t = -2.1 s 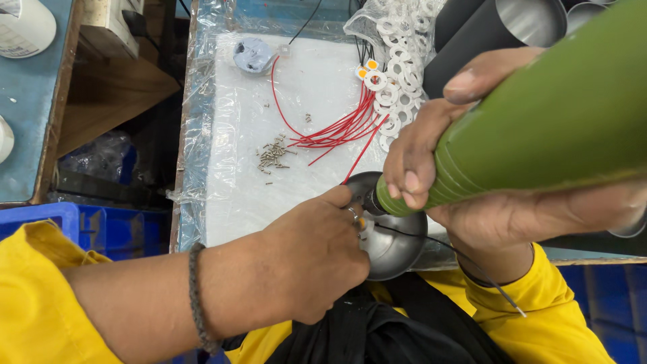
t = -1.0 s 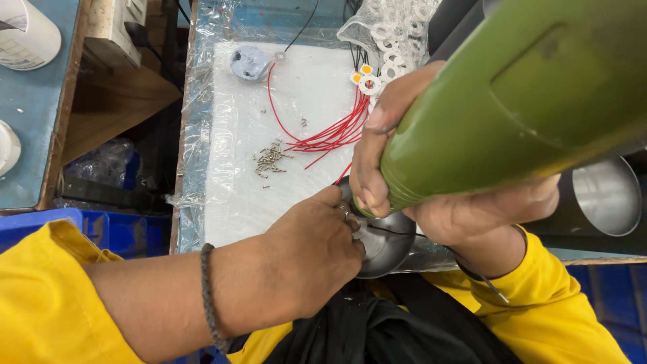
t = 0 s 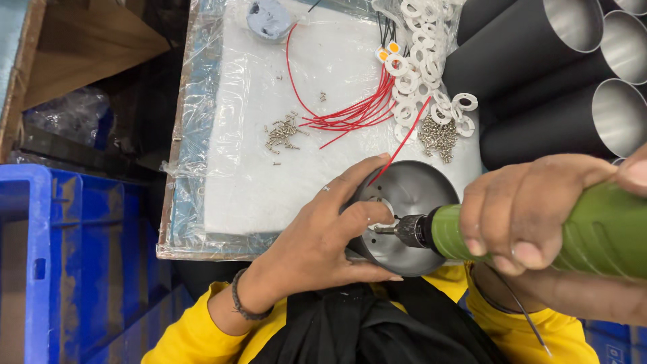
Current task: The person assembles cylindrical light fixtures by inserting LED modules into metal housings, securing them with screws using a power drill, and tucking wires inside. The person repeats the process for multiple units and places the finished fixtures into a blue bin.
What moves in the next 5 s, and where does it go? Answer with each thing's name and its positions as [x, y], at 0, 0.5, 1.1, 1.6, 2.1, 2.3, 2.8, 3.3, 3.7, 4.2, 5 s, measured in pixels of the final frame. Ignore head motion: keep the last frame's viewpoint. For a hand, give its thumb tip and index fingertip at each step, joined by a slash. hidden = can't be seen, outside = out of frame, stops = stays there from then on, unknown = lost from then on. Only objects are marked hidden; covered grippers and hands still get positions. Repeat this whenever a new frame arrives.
green power screwdriver: [556, 231] [555, 231] [571, 212] outside hidden hidden hidden hidden hidden hidden hidden
black cylindrical housing with wired LED: [404, 217] [407, 219] [403, 216] [399, 228] [371, 200] [359, 184] [363, 190] [367, 200] [369, 200] [369, 198] [378, 201]
left hand: [393, 281]/[385, 215] [397, 281]/[387, 218] [395, 272]/[387, 210] [386, 272]/[376, 172] [368, 231]/[362, 158] [357, 228]/[332, 142] [361, 226]/[342, 148] [364, 229]/[355, 160] [364, 230]/[355, 161] [385, 240]/[389, 181] [393, 246]/[409, 189]
right hand: [627, 236]/[552, 262] [621, 232]/[542, 266] [636, 259]/[600, 190] [550, 82]/[591, 52] [373, 195]/[378, 174] [389, 184]/[392, 173] [392, 234]/[366, 214] [386, 239]/[360, 214] [373, 231]/[358, 210] [369, 222]/[377, 213] [395, 233]/[406, 226]

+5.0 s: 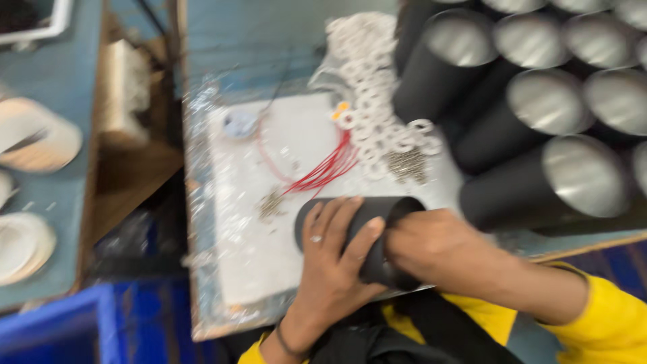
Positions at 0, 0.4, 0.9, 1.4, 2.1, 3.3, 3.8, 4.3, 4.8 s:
black cylindrical housing with wired LED: [362, 239] [357, 239] [354, 234] [358, 236] [360, 238] [280, 191] [303, 190] [278, 171] [362, 240]
left hand: [396, 275]/[378, 222] [393, 273]/[371, 224] [393, 276]/[365, 220] [397, 273]/[378, 224] [398, 278]/[387, 224] [215, 190]/[257, 157] [242, 187]/[282, 156] [231, 191]/[248, 149] [379, 277]/[320, 213]
right hand: [398, 262]/[404, 253] [380, 266]/[389, 258] [380, 263]/[376, 252] [386, 255]/[388, 250] [394, 260]/[391, 242] [387, 212]/[384, 200] [346, 247]/[352, 247] [406, 241]/[391, 214] [358, 190]/[339, 165]

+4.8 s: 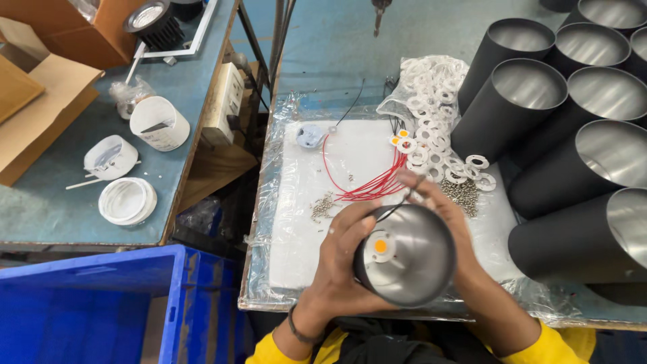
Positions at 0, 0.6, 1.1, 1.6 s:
black cylindrical housing with wired LED: [402, 253] [374, 239] [388, 250] [395, 256]
left hand: [413, 296]/[369, 217] [396, 278]/[339, 211] [405, 283]/[363, 223] [407, 286]/[374, 228]
right hand: [406, 209]/[392, 185] [386, 257]/[381, 250] [401, 249]/[385, 232] [396, 255]/[390, 248]

